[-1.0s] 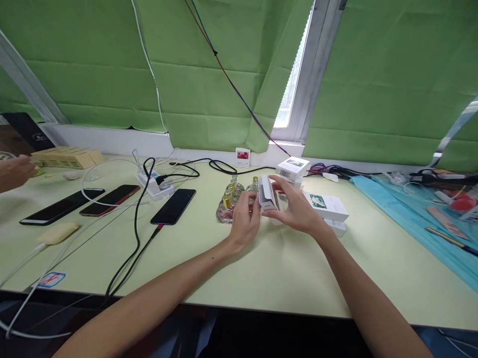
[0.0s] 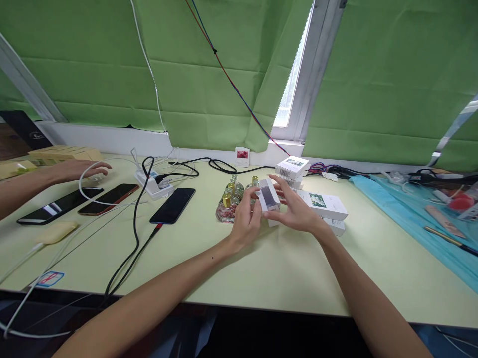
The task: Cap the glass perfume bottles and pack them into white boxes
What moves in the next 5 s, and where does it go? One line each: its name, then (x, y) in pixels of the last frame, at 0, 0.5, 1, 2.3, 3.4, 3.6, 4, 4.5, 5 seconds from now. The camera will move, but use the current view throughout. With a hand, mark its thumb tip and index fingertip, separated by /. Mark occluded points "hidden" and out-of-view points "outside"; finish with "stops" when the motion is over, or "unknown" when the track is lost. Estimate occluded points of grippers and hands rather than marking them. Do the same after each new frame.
white perfume box: (269, 197) (271, 200) (268, 202) (269, 204) (270, 207) (270, 207) (270, 208) (274, 204) (274, 208)
left hand: (258, 200)/(261, 191) (264, 201)/(267, 195) (270, 203)/(263, 191) (277, 206)/(260, 186) (275, 205)/(262, 191) (274, 205)/(263, 191) (277, 207)/(266, 196) (279, 212)/(268, 195) (280, 216)/(270, 195)
right hand: (262, 215)/(267, 175) (266, 199)/(268, 178) (279, 180)/(270, 180) (279, 181)/(275, 193) (278, 185)/(277, 201) (275, 186)/(279, 204) (272, 190)/(269, 199) (277, 182)/(270, 195) (278, 182)/(269, 197)

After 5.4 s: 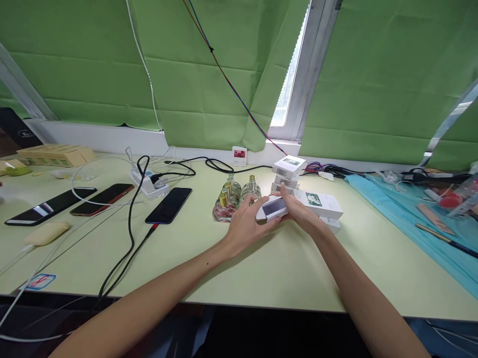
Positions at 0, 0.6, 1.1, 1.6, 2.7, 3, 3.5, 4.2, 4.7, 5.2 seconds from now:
white perfume box: (272, 209) (271, 212) (270, 214) (268, 215) (269, 218) (268, 218) (271, 218) (272, 224) stops
round glass perfume bottle with silver cap: (250, 191) (250, 191) (250, 191) (250, 191) (250, 191) (250, 191) (250, 191) (249, 194) (254, 194) (261, 194)
left hand: (278, 219)/(272, 198) (279, 224)/(275, 199) (278, 231)/(276, 198) (278, 234)/(275, 200) (281, 244)/(279, 200) (280, 241)/(277, 199) (277, 234)/(274, 203) (273, 238)/(272, 213) stops
right hand: (276, 183)/(265, 198) (276, 184)/(262, 197) (276, 185)/(261, 199) (279, 184)/(264, 191) (281, 184)/(263, 183) (279, 185)/(262, 185) (268, 187)/(265, 188) (254, 192)/(254, 181) (251, 198)/(255, 184) (263, 199)/(264, 186)

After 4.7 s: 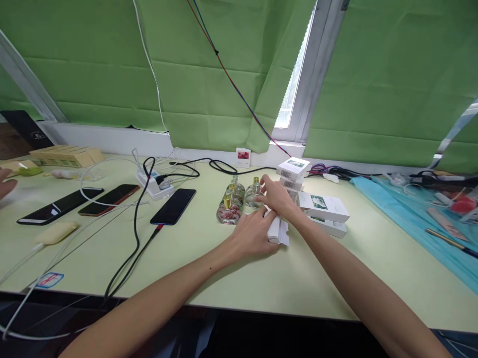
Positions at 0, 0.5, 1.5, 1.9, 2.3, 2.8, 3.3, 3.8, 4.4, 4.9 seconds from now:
white perfume box: (277, 229) (277, 229) (276, 230) (277, 229) (275, 225) (274, 226) (273, 223) (269, 212) stops
round glass perfume bottle with silver cap: (259, 196) (267, 197) (271, 200) (270, 199) (270, 197) (271, 197) (273, 194) (280, 193) (279, 197) (279, 198)
left hand: (278, 243)/(277, 218) (277, 244)/(277, 218) (276, 244)/(275, 220) (277, 244)/(275, 221) (284, 244)/(277, 210) (283, 250)/(276, 215) (279, 244)/(274, 214) (281, 227)/(267, 203) (278, 219)/(264, 198) (279, 218)/(263, 198)
right hand: (255, 200)/(259, 185) (267, 201)/(268, 188) (269, 209)/(270, 193) (266, 204)/(266, 185) (268, 202)/(266, 184) (268, 199)/(267, 185) (274, 191)/(276, 178) (286, 185)/(294, 176) (285, 186)/(294, 181) (284, 187)/(294, 183)

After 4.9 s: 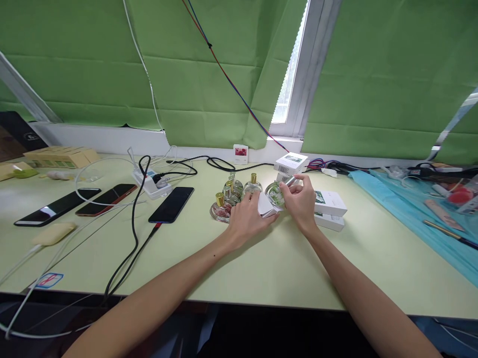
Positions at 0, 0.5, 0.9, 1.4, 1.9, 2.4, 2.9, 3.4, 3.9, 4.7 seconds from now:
right hand: (281, 183)/(291, 178) (279, 185)/(289, 181) (279, 185)/(290, 181) (279, 186)/(291, 182) (278, 186)/(289, 182) (277, 187)/(288, 184) (276, 189)/(287, 185) (274, 189)/(287, 186) (274, 190)/(287, 188) (281, 184)/(289, 188)

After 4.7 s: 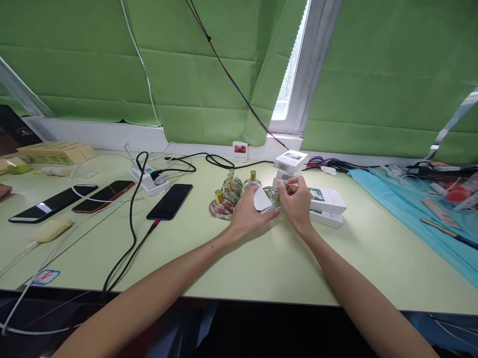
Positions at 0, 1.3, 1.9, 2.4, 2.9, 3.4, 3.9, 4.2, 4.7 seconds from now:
right hand: (280, 181)/(288, 186) (281, 181)/(285, 190) (281, 181)/(284, 190) (279, 182)/(283, 190) stops

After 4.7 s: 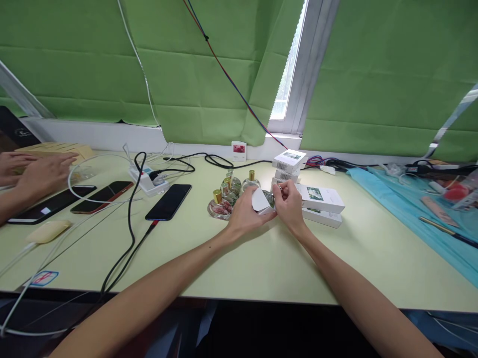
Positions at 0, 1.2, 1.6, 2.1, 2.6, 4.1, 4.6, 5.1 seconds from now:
right hand: (274, 184)/(279, 193) (271, 185)/(277, 195) (270, 187)/(275, 195) (268, 188)/(275, 197) (266, 189)/(273, 197) (270, 180)/(266, 189) stops

